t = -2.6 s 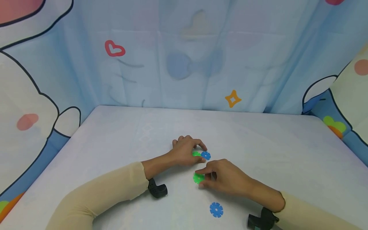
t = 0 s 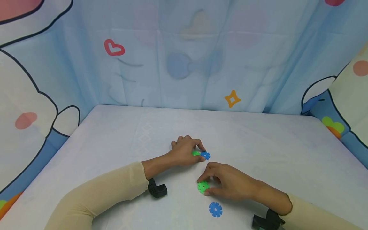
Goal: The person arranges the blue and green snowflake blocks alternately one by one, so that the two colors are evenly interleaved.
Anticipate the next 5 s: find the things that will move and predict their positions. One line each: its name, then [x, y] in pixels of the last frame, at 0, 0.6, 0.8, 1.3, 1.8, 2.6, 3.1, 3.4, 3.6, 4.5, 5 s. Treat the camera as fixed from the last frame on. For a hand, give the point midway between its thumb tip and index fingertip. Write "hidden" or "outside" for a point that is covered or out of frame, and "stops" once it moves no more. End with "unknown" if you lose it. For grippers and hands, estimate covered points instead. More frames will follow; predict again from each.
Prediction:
green snowflake block: [204, 187] [204, 187] [204, 187] [207, 181] [215, 163] [216, 155] stops
right hand: [210, 187] [210, 187] [210, 186] [214, 180] [223, 163] [225, 154] [224, 154] [224, 154] [224, 154] [224, 154] [224, 161]

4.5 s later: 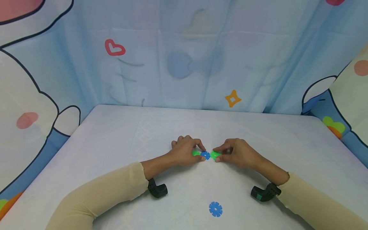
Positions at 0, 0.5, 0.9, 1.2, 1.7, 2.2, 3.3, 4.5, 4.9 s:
blue snowflake block: [216, 209] [216, 209] [216, 209] [216, 209] [215, 208] [216, 207] [216, 208] [225, 172] [228, 158]
left hand: [214, 154] [215, 154] [221, 153] [223, 153] stops
right hand: [224, 154] [224, 161] [226, 195] [223, 202] [221, 206] [222, 207] [223, 207] [232, 170] [236, 156]

